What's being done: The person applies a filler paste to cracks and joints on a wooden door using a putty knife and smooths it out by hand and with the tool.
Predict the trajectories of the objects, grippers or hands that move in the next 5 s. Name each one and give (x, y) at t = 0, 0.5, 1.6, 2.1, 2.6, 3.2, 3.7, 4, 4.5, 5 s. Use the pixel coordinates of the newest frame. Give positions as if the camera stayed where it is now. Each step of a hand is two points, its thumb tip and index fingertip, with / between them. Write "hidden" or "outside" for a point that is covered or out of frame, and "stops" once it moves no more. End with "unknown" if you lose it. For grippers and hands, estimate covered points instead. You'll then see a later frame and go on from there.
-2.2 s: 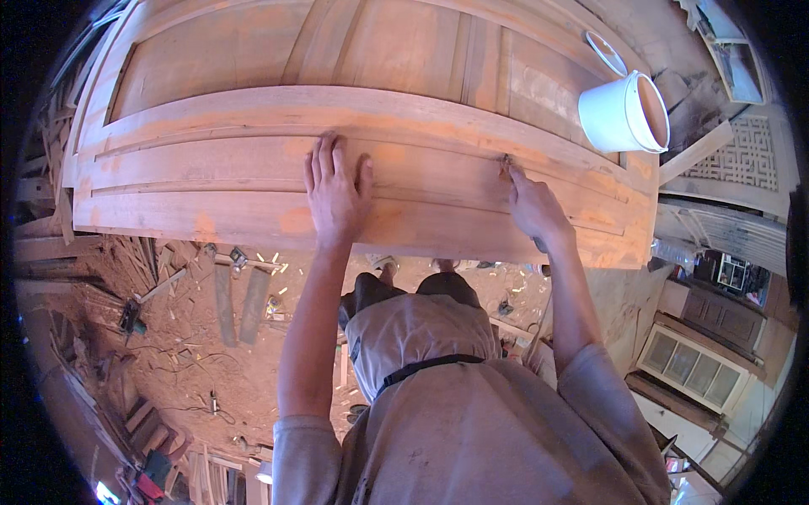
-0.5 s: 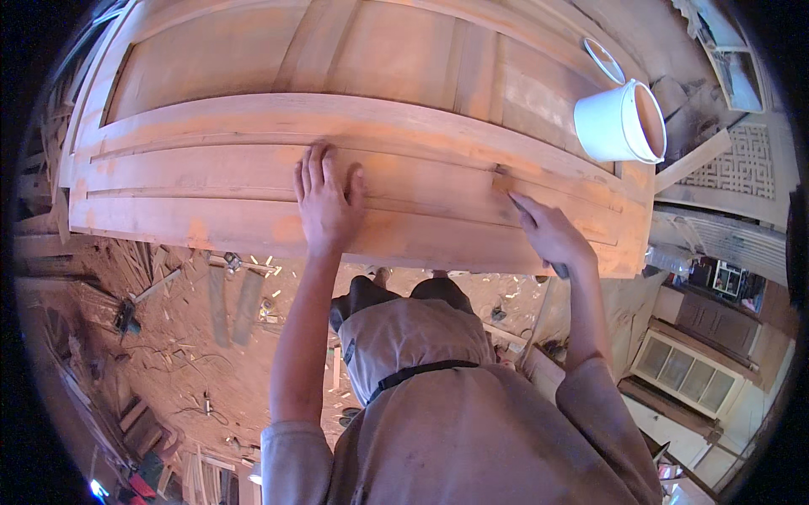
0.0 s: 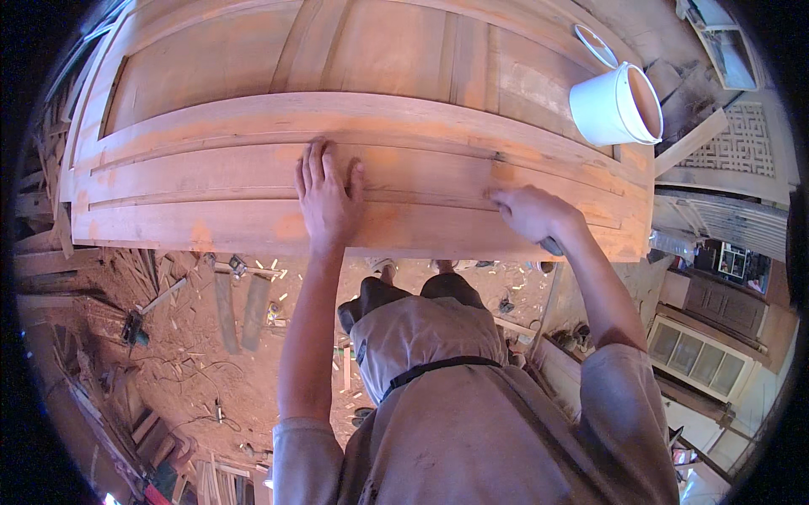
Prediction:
putty knife: (521, 220) (546, 214) (517, 164) (523, 158) (512, 159) (570, 186) (561, 302) (569, 302) (595, 267) (571, 271)
left hand: (357, 165)/(331, 144) (353, 165)/(325, 144) (353, 164)/(328, 145) (355, 164)/(331, 143) (355, 164)/(330, 144) (355, 164)/(329, 143) (348, 167)/(325, 145) (338, 166)/(320, 147) (458, 198)/(440, 179) (461, 195)/(439, 177)
right hand: (505, 204)/(492, 187) (544, 201)/(538, 190) (521, 179)/(532, 178) (526, 164)/(532, 162) (527, 158)/(529, 159) (560, 170)/(557, 168) (574, 288)/(568, 286) (585, 301)/(570, 295) (595, 266)/(598, 261) (571, 266)/(571, 264)

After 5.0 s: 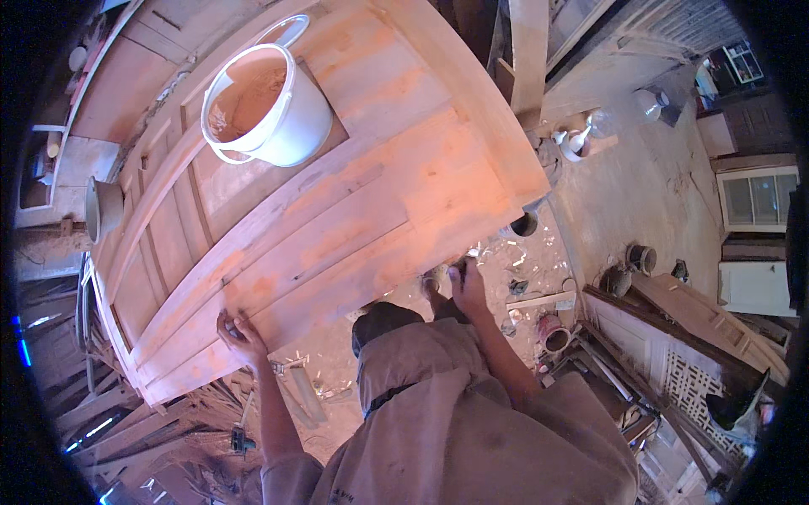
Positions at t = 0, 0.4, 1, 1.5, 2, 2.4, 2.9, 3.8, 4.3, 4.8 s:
putty knife: (461, 269) (477, 291) (538, 273) (276, 280) (253, 280) (253, 279) (260, 266) (227, 253) (233, 226) (272, 284)
left hand: (234, 318)/(223, 313) (235, 323)/(225, 318) (242, 318)/(231, 315) (247, 316)/(233, 317) (257, 311)/(237, 307) (262, 315)/(245, 306) stops
right hand: (452, 267)/(460, 259) (481, 276)/(470, 283) (544, 260)/(533, 266) (274, 288)/(264, 266) (253, 285)/(244, 266) (252, 278)/(246, 260) (249, 271)/(260, 256) (228, 265)/(236, 260) (233, 241)/(241, 236) (256, 289)/(257, 254)

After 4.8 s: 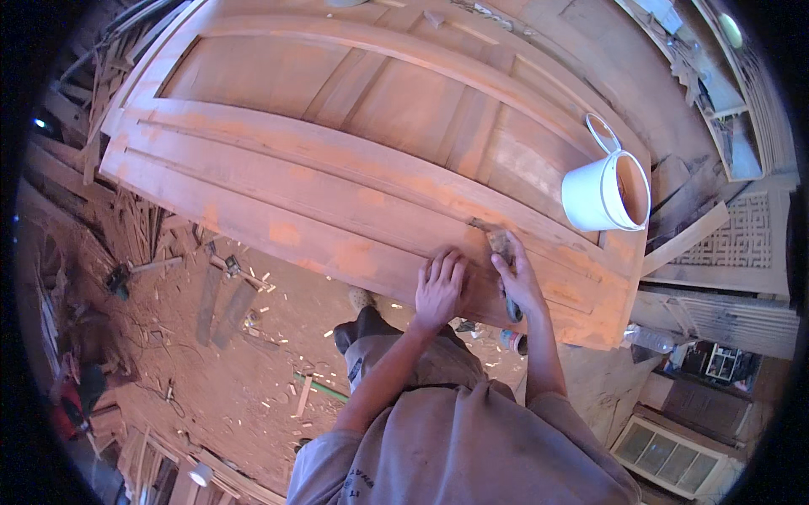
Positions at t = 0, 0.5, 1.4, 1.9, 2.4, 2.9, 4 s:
putty knife: (507, 268) (508, 265) (506, 223) (504, 218) (501, 216) (558, 277) (654, 234)
left hand: (471, 277)/(463, 258) (470, 276)/(462, 258) (467, 276)/(458, 256) (468, 278)/(457, 257) (468, 277)/(457, 257) (466, 276)/(454, 256) (452, 265)/(447, 253)
right hand: (493, 257)/(508, 233) (505, 244)/(496, 250) (503, 241)/(489, 218) (499, 236)/(484, 216) (498, 234)/(480, 218) (545, 267)/(549, 247) (656, 242)/(655, 233)

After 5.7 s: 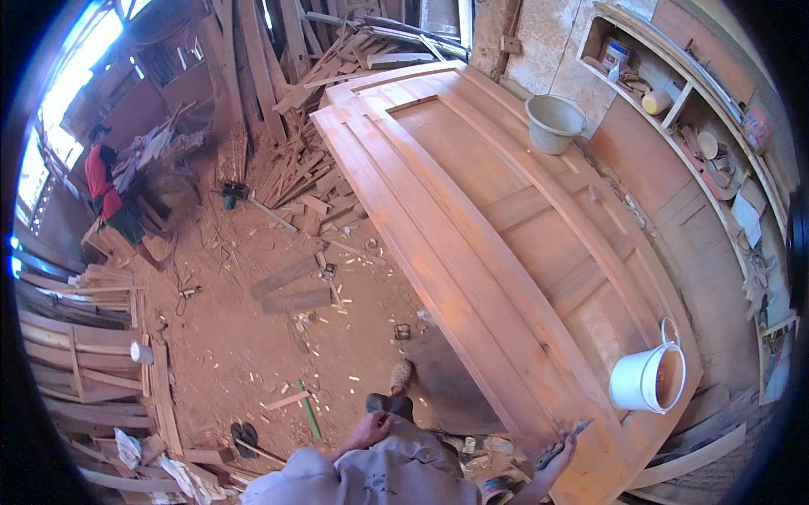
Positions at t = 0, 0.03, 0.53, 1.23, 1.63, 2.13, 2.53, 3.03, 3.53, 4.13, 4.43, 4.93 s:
putty knife: (562, 444) (559, 440) (546, 417) (577, 463) (610, 478) (612, 465) (644, 425) (658, 441) (617, 479) outside outside (664, 349)
left hand: (396, 419)/(392, 416) (393, 417)/(389, 414) (398, 351)/(395, 347) (442, 400)/(451, 388) (525, 438)/(524, 431) (625, 354)/(619, 347) (627, 370)/(621, 355) (605, 401)/(602, 390) (610, 402)/(608, 395) (604, 398)/(602, 392) (590, 398)/(589, 393) (577, 410)/(577, 403)
right hand: (570, 436)/(569, 430) (567, 432)/(567, 426) (543, 425)/(553, 418) (580, 460)/(581, 455) (605, 478)/(607, 475) (609, 465)/(608, 463) (643, 424)/(643, 421) (667, 427)/(665, 424) outside outside outside (667, 346)/(670, 350)

